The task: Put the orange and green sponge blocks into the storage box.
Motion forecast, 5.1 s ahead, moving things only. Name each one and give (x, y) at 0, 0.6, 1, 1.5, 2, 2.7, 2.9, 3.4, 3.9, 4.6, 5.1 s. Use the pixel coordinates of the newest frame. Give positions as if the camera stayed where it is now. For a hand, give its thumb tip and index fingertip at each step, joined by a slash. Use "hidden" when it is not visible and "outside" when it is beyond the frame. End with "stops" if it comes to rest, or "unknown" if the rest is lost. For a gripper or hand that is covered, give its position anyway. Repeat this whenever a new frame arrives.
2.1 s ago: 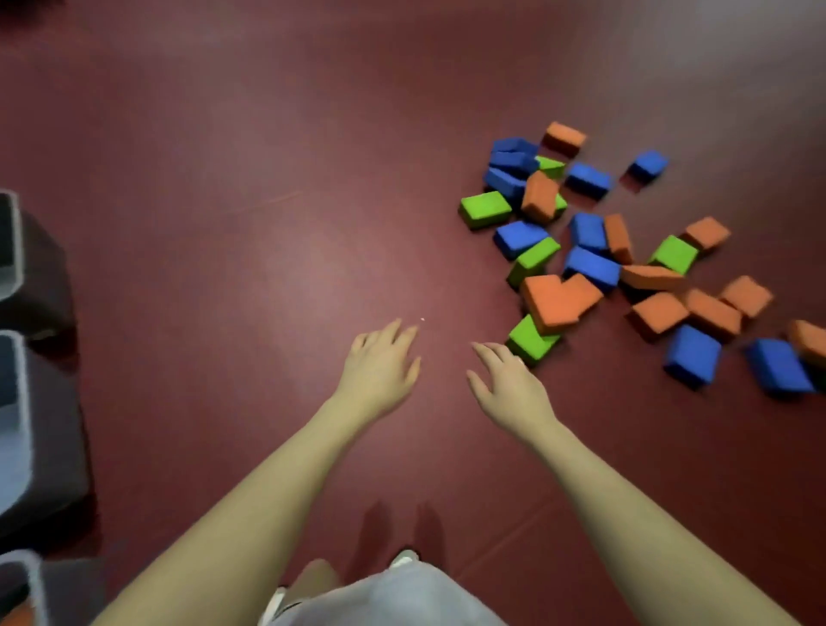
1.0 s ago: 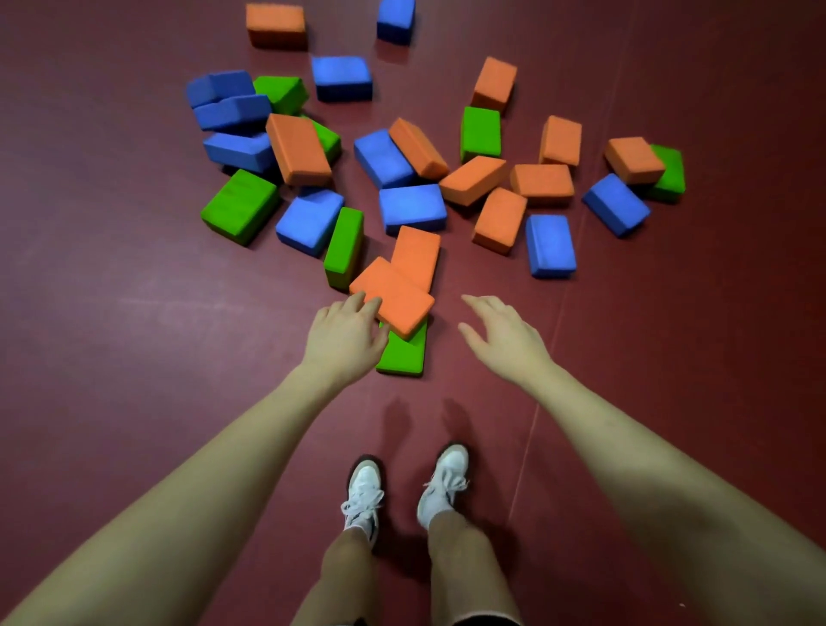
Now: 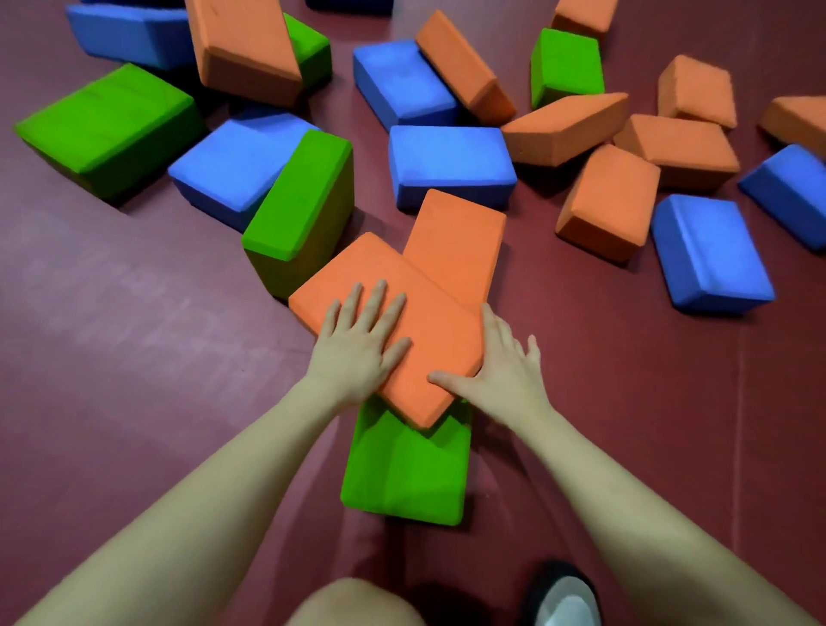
orange sponge block: (390, 328) (351, 363) (309, 346) (310, 363) (285, 365) (278, 366) (275, 350) outside hidden hidden hidden
green sponge block: (409, 461) (409, 461) (409, 461) (411, 425) (376, 406) (375, 390) (395, 362) hidden hidden hidden hidden
left hand: (409, 340)/(401, 291) (352, 368)/(374, 293) (322, 369)/(310, 312) (310, 375)/(300, 317) (301, 381)/(281, 330) (294, 368)/(268, 325) (289, 336)/(250, 284) unknown
right hand: (428, 373)/(482, 303) (409, 408)/(415, 317) (400, 377)/(416, 307) (389, 416)/(444, 366) (368, 408)/(404, 343) (352, 402)/(378, 330) (371, 381)/(387, 284) unknown

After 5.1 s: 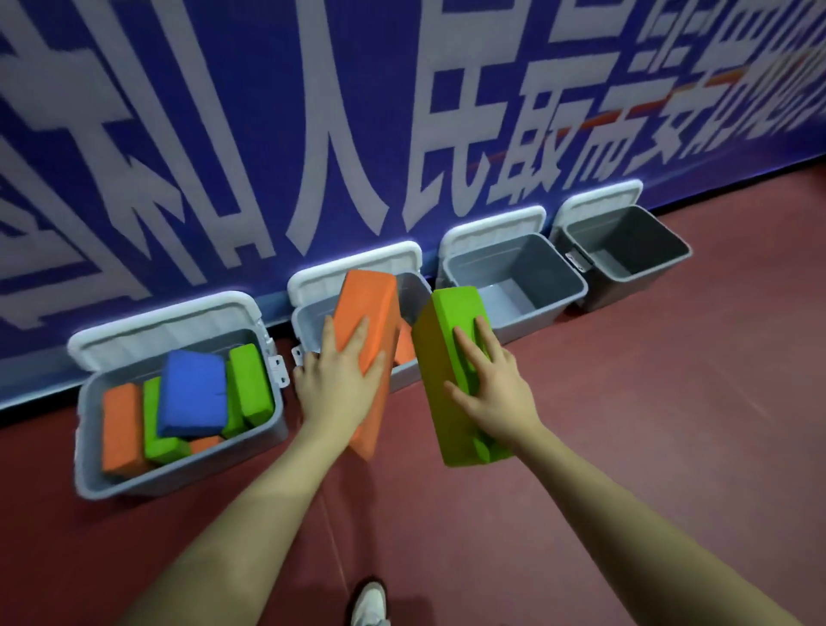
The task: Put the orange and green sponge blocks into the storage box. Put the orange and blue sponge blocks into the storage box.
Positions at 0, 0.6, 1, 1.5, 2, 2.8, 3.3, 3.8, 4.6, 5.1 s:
orange sponge block: (361, 355) (330, 310) (335, 330) (342, 366) (327, 358) (327, 358) hidden hidden hidden hidden
green sponge block: (461, 376) (426, 281) (407, 291) (383, 336) (402, 328) (402, 328) hidden hidden hidden hidden
left hand: (379, 352)/(361, 314) (350, 243)/(329, 226) (344, 260)/(328, 249) (335, 316)/(329, 314) (338, 263)/(337, 269) (566, 365)/(565, 358) outside unknown
right hand: (446, 381)/(457, 324) (412, 250)/(409, 213) (389, 260)/(383, 232) (367, 311)/(367, 293) (373, 275)/(375, 262) (595, 405)/(615, 390) outside unknown

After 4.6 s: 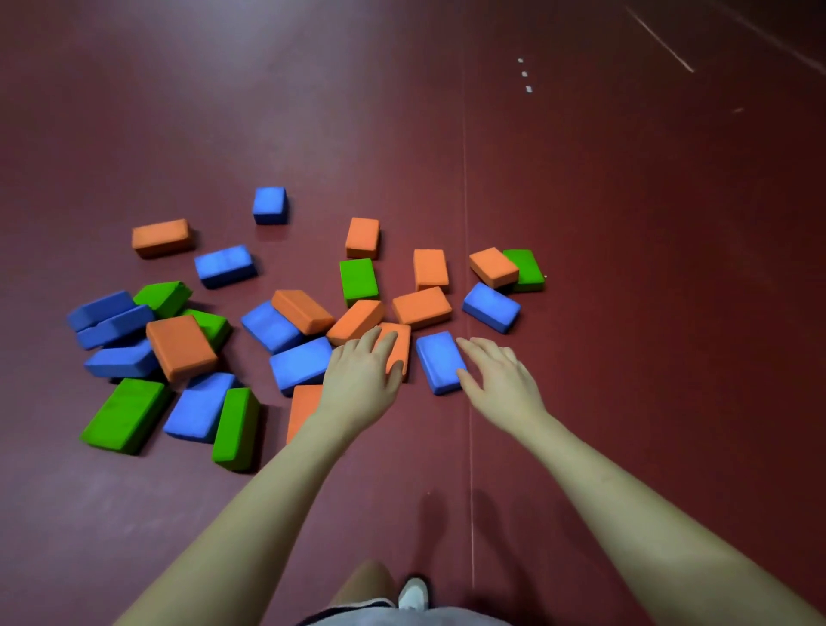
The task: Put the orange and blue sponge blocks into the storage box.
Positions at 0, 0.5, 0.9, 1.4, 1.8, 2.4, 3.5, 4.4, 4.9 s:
orange sponge block: (395, 348) (395, 348) (395, 348) (395, 348) (395, 350) (400, 346) (418, 335) (432, 302) (396, 253)
blue sponge block: (440, 361) (440, 361) (440, 361) (440, 361) (440, 361) (440, 361) (453, 350) (464, 308) (439, 251)
left hand: (393, 373)/(388, 346) (386, 260)/(378, 252) (394, 284)/(387, 278) (389, 340)/(380, 331) (390, 350)/(381, 341) (399, 346)/(389, 334) (425, 346)/(422, 328) (441, 303)/(434, 289) (411, 252)/(397, 234)
right hand: (462, 367)/(461, 335) (441, 264)/(438, 246) (426, 285)/(425, 275) (405, 338)/(405, 331) (398, 351)/(401, 341) (411, 346)/(410, 336) (448, 340)/(449, 333) (452, 312)/(458, 292) (424, 259)/(426, 233)

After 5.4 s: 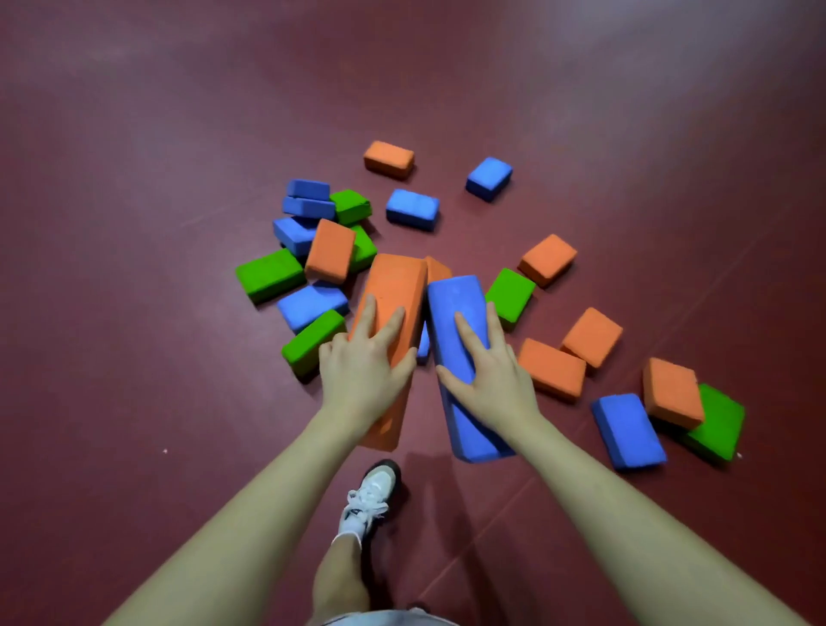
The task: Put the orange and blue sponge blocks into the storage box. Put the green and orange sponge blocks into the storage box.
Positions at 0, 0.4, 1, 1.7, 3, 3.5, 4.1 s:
orange sponge block: (387, 348) (183, 515) outside hidden outside outside outside
blue sponge block: (467, 368) (289, 501) outside hidden outside outside outside
left hand: (413, 351)/(398, 314) (152, 578)/(100, 519) unknown
right hand: (439, 365)/(457, 309) (218, 563)/(208, 466) unknown

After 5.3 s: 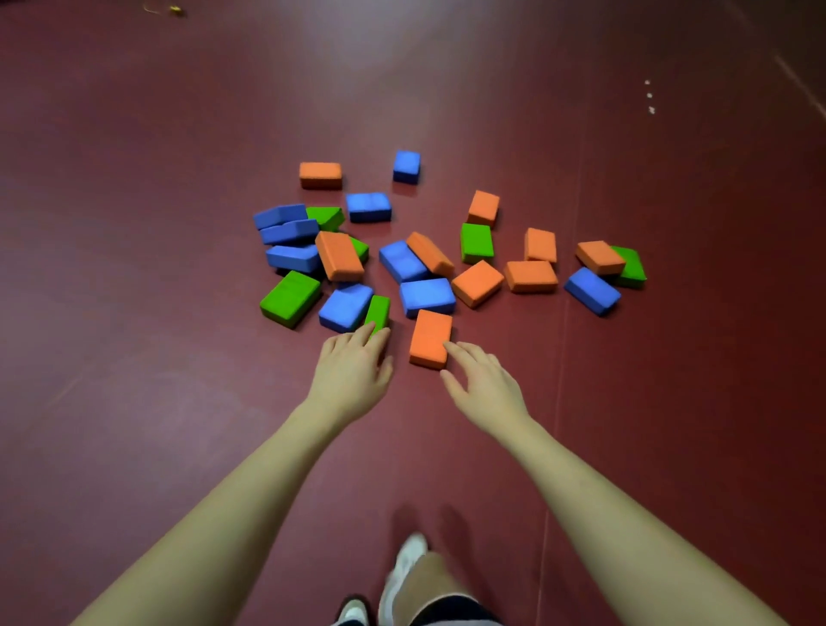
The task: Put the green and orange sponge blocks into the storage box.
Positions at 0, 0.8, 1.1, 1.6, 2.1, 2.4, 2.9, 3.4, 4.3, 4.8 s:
green sponge block: (377, 312) (377, 312) (377, 312) (374, 330) (398, 331) (399, 331) (391, 333) (390, 321) (347, 228) (310, 312)
orange sponge block: (431, 338) (431, 338) (431, 338) (431, 338) (429, 338) (428, 338) (419, 328) (422, 319) (387, 203) (348, 257)
left hand: (388, 354)/(386, 323) (399, 230)/(391, 233) (396, 257)/(391, 247) (390, 316)/(382, 301) (410, 326)/(404, 312) (410, 325)/(405, 312) (403, 325)/(396, 310) (402, 308)/(396, 296) (360, 197)/(343, 182) (326, 269)/(286, 256)
right hand: (444, 369)/(445, 338) (438, 239)/(439, 227) (426, 265)/(429, 257) (417, 323)/(421, 314) (425, 335)/(442, 322) (423, 335)/(444, 322) (414, 331)/(425, 313) (417, 321)/(427, 302) (380, 204)/(380, 176) (353, 262)/(326, 228)

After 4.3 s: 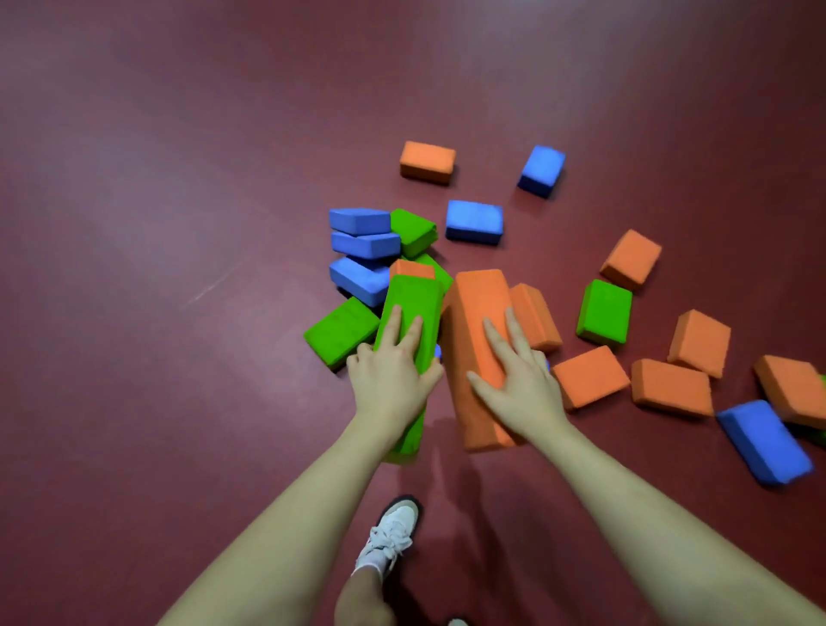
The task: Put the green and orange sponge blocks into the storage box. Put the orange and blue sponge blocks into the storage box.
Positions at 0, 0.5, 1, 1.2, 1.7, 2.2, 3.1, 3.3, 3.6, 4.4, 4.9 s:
green sponge block: (407, 364) outside hidden hidden hidden hidden hidden outside outside outside hidden
orange sponge block: (484, 359) (356, 591) outside hidden hidden hidden hidden outside outside outside hidden
left hand: (435, 359)/(415, 315) outside unknown
right hand: (469, 375)/(485, 316) outside/(309, 564) unknown

